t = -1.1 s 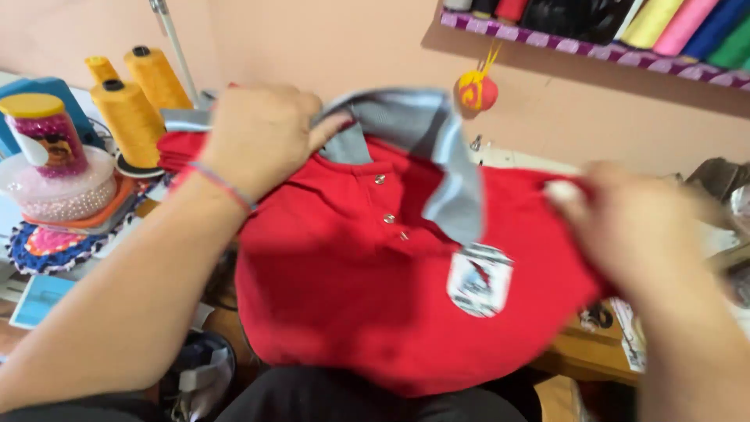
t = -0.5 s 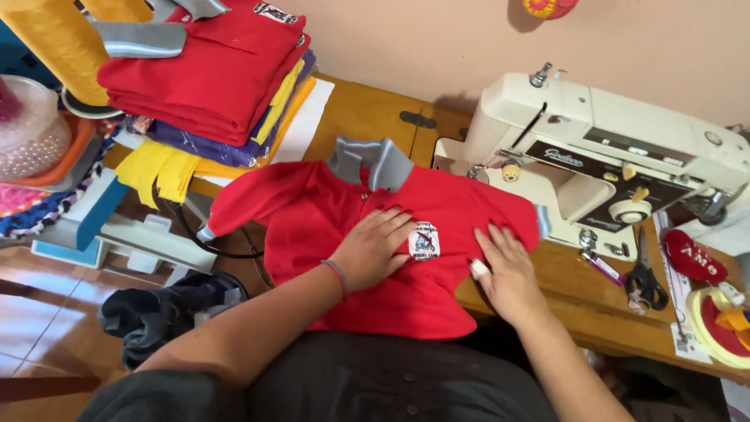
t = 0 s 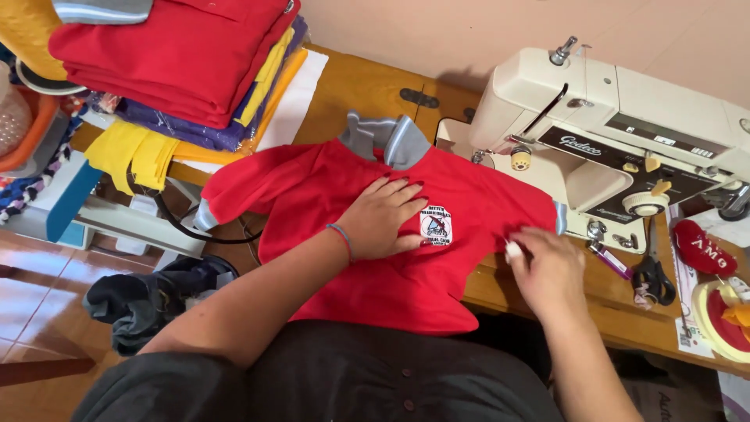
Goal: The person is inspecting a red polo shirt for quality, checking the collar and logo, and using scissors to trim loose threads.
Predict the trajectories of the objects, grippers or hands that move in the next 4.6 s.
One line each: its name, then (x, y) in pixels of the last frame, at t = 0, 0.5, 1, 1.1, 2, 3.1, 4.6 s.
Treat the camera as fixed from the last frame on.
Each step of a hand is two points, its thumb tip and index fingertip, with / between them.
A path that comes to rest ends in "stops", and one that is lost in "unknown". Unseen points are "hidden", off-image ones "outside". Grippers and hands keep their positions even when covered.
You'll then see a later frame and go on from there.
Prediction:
red polo shirt with grey collar: (377, 240) (383, 235) (397, 242) (401, 244) (390, 238) (395, 245) (394, 236)
left hand: (420, 239)/(426, 201) (404, 187)/(393, 173) (450, 239)/(451, 223) (457, 236)/(456, 221) (446, 232)/(440, 230) (443, 234)/(445, 218) (440, 247)/(435, 214)
right hand: (506, 252)/(509, 238) (434, 267)/(452, 275) (450, 262)/(461, 261) (461, 253)/(462, 240) (729, 248)/(733, 253) (463, 249)/(463, 234) (464, 252)/(461, 240)

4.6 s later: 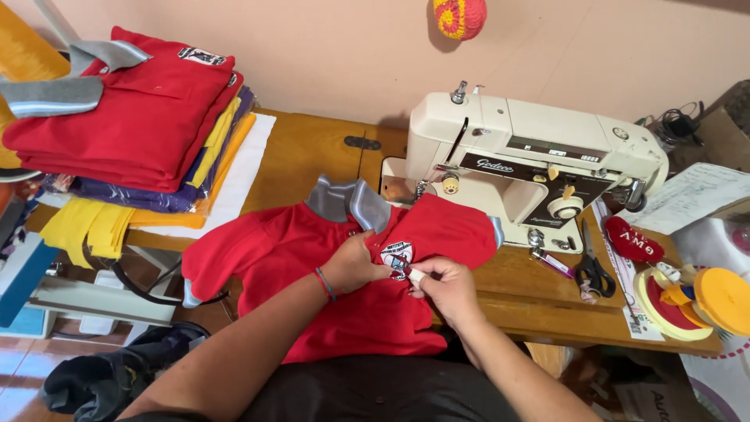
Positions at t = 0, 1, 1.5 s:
left hand: (393, 276)/(385, 245) (390, 268)/(377, 260) (382, 258)/(379, 246)
right hand: (416, 277)/(412, 266) (638, 230)/(645, 229) (643, 233)/(653, 224)

